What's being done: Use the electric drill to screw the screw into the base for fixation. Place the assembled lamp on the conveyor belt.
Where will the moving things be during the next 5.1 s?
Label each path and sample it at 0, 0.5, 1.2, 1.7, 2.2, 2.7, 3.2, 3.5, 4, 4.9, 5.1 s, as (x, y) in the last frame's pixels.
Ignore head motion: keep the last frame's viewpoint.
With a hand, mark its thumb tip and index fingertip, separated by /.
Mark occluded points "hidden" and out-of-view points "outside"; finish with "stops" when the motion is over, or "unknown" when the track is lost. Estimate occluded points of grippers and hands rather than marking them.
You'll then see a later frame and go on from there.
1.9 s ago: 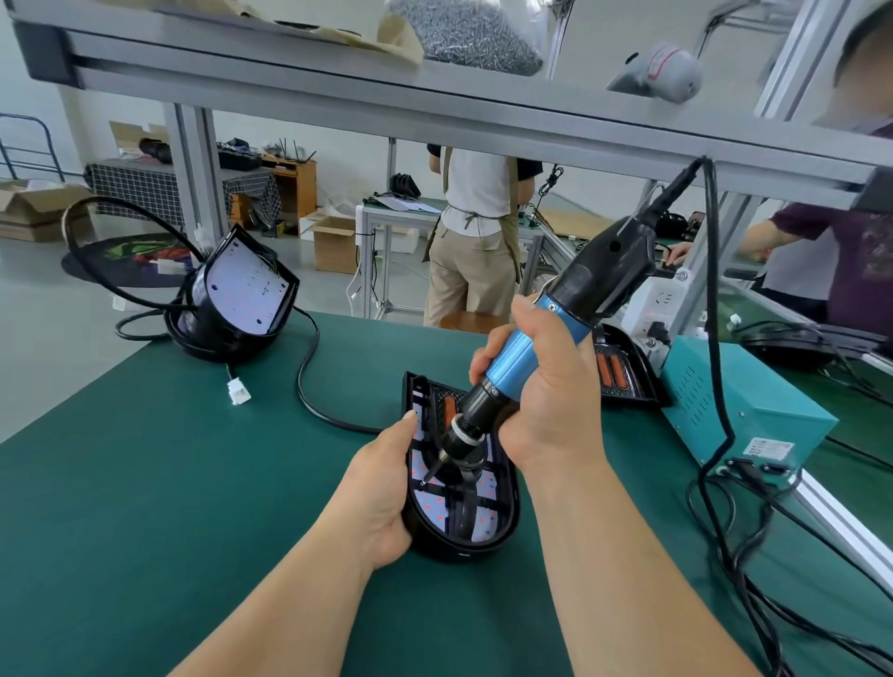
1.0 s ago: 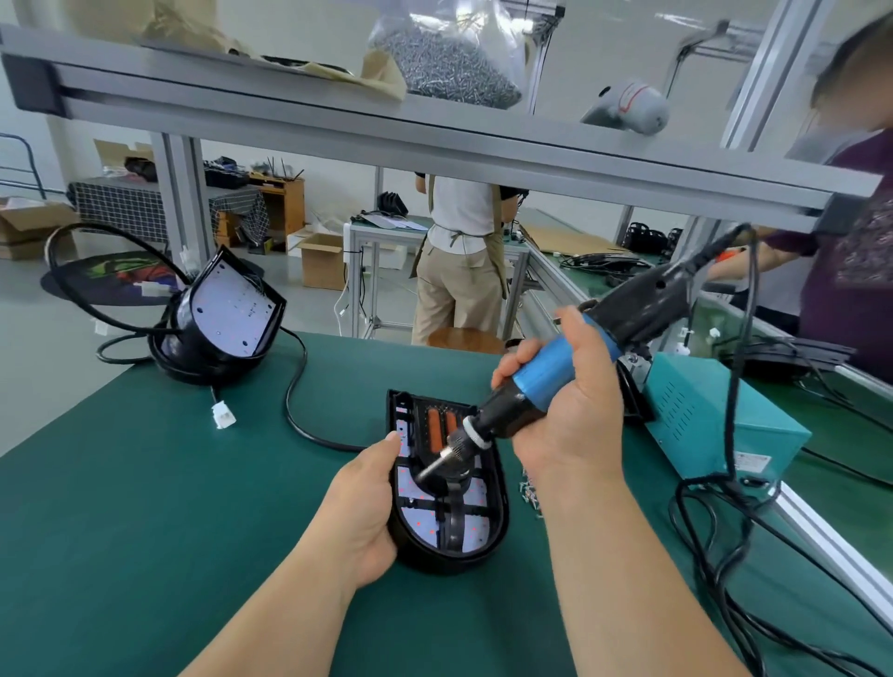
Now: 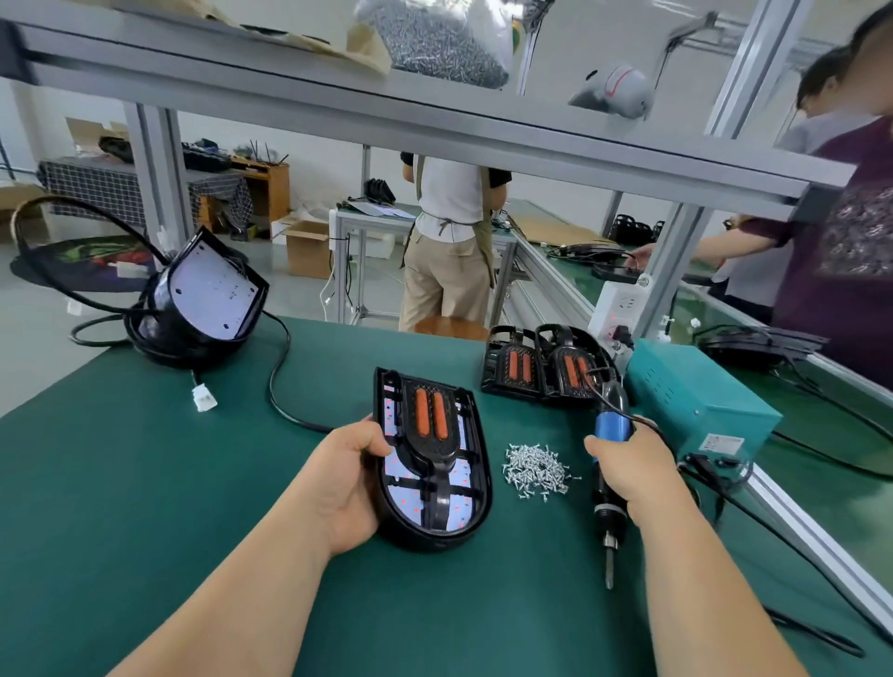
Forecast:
black lamp with orange-striped cover: (431, 458) (426, 451) (407, 430) (432, 437) (440, 435) (439, 436) (438, 438) (442, 437) (443, 438) (416, 408) (415, 422)
left hand: (391, 457)/(431, 422) (388, 449)/(412, 389) (361, 391)/(378, 378) (370, 386)/(374, 369) (374, 390)/(374, 366) (380, 396)/(382, 369) (390, 394)/(385, 365) (387, 394)/(354, 331) (366, 383)/(375, 369) (419, 398)/(448, 401) (400, 409)/(442, 410)
right hand: (585, 440)/(605, 437) (608, 410)/(636, 453) (380, 477)/(385, 387) (427, 430)/(401, 410) (443, 427)/(409, 413) (439, 440)/(408, 409) (439, 446)/(405, 415) (461, 423)/(408, 408) (476, 404)/(421, 399) (376, 452)/(408, 375) (406, 433)/(418, 378)

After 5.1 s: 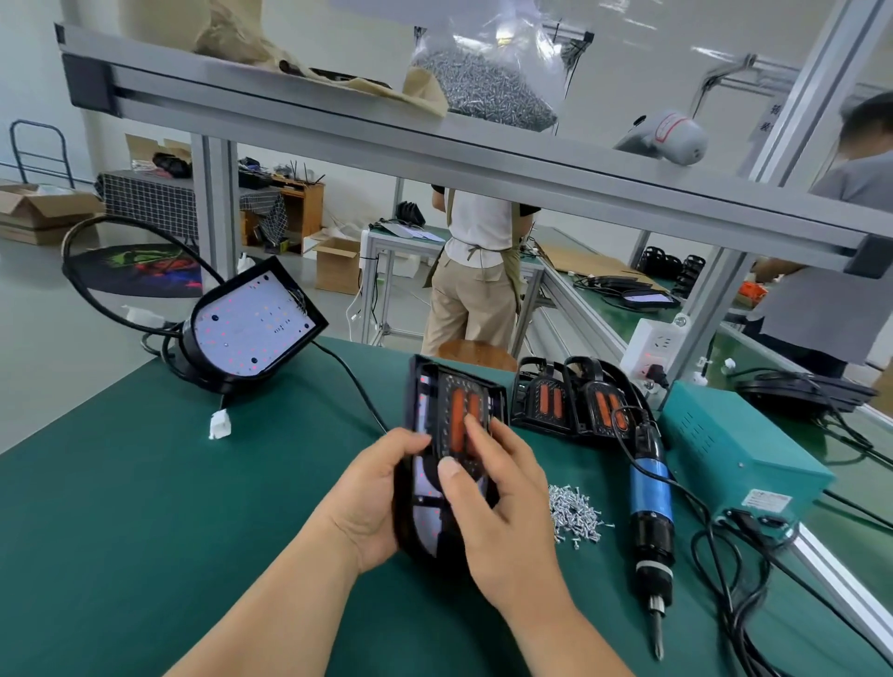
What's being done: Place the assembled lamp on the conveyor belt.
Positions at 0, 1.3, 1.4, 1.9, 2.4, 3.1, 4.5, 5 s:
black lamp with orange-striped cover: (449, 458) hidden hidden (459, 480) (494, 460) (443, 478) (424, 458) (452, 489)

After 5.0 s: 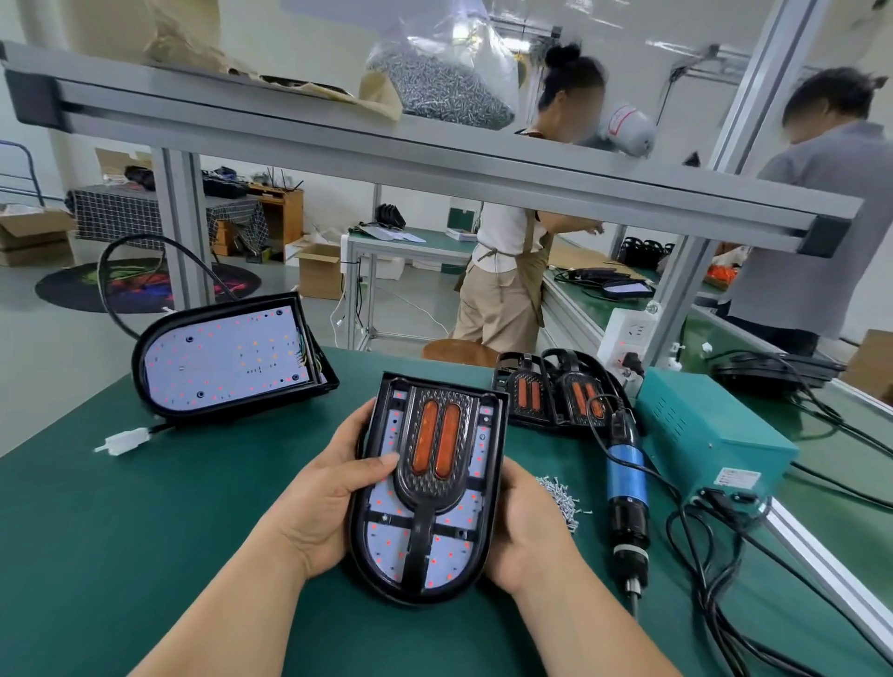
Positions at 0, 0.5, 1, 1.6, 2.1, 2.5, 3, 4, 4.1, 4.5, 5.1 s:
black lamp with orange-striped cover: (428, 487) (429, 491) (430, 504) (423, 506) (416, 529) (418, 516) (422, 519) (444, 474) (427, 459) (432, 463) (460, 443)
left hand: (400, 467)/(402, 400) (410, 462)/(410, 410) (411, 466)/(417, 433) (405, 461)/(414, 437) (409, 474)/(430, 469) (408, 457)/(407, 449) (404, 450)/(424, 456) (419, 488)/(433, 429) (407, 472)/(419, 423) (408, 502)/(425, 434) (420, 493)/(420, 427)
right hand: (463, 451)/(428, 457) (462, 447)/(437, 442) (452, 458)/(433, 454) (459, 463)/(434, 456) (455, 474)/(433, 470) (490, 421)/(434, 445) (492, 429)/(435, 448) (514, 423)/(462, 431) (494, 427)/(444, 437) (485, 440)/(438, 448) (509, 434)/(477, 425)

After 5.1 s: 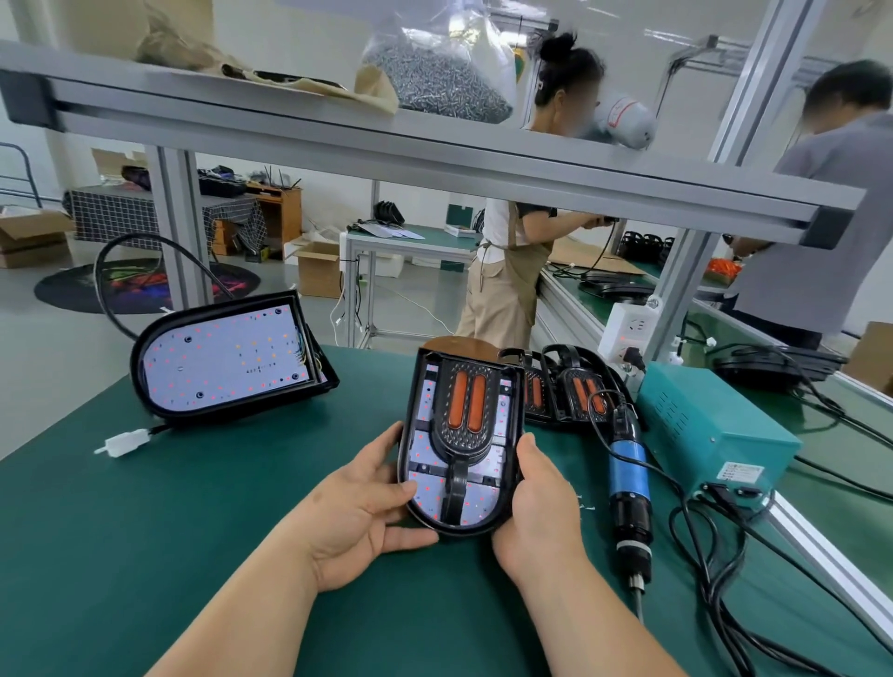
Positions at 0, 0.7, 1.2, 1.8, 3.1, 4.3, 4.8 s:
black lamp with orange-striped cover: (462, 441) (458, 422) (471, 429) (475, 426) outside hidden hidden
left hand: (422, 492)/(421, 425) (417, 457)/(416, 417) (428, 453)/(434, 424) (418, 443)/(399, 401) outside outside outside
right hand: (510, 432)/(479, 423) (511, 416)/(462, 406) (532, 419)/(482, 409) (520, 429)/(504, 401) outside unknown

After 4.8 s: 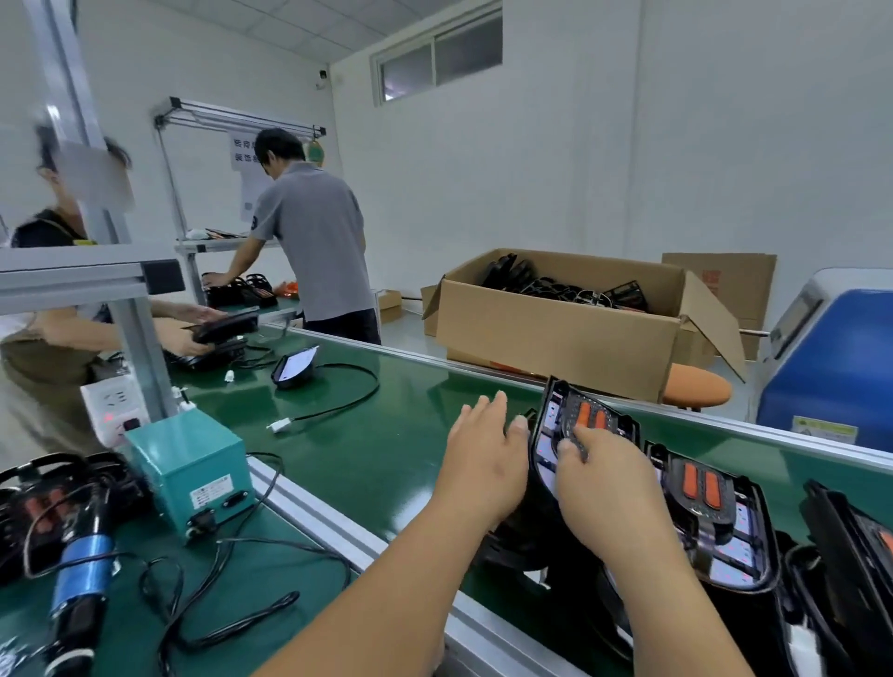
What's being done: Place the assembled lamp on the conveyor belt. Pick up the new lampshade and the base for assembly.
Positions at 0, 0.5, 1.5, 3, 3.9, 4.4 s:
black lamp with orange-striped cover: (579, 447) (518, 458) hidden hidden hidden hidden
left hand: (514, 412)/(496, 384) (145, 495)/(174, 481) outside outside outside outside
right hand: (567, 439)/(557, 444) (165, 502)/(168, 537) outside outside outside outside

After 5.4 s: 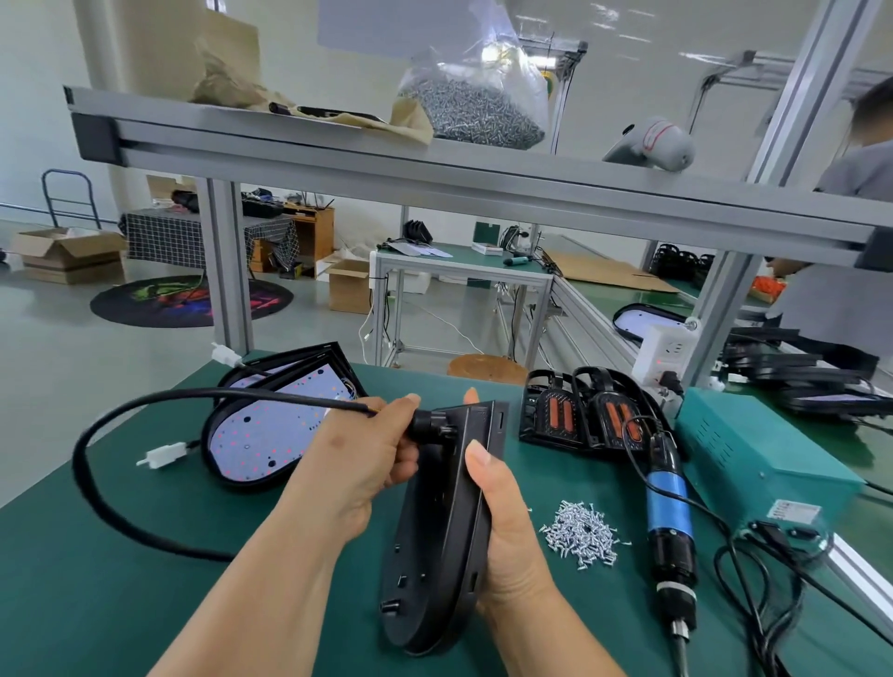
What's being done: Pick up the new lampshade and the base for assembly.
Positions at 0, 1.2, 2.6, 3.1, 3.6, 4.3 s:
black lamp base with white LED board: (444, 525) (441, 489) (449, 505) (451, 506) (452, 504) (447, 499)
black lampshade frame with orange stripes: (618, 413) (618, 413) (618, 413) (613, 406) (611, 382) (501, 404)
left hand: (412, 392)/(404, 424) (411, 390)/(479, 420) (434, 476)/(451, 480) (436, 467)/(457, 476) (429, 448)/(459, 463) (412, 432)/(453, 447)
right hand: (448, 456)/(416, 424) (448, 425)/(488, 371) (562, 445)/(553, 442) (586, 440)/(575, 440) (596, 437)/(578, 433) (555, 374)/(530, 383)

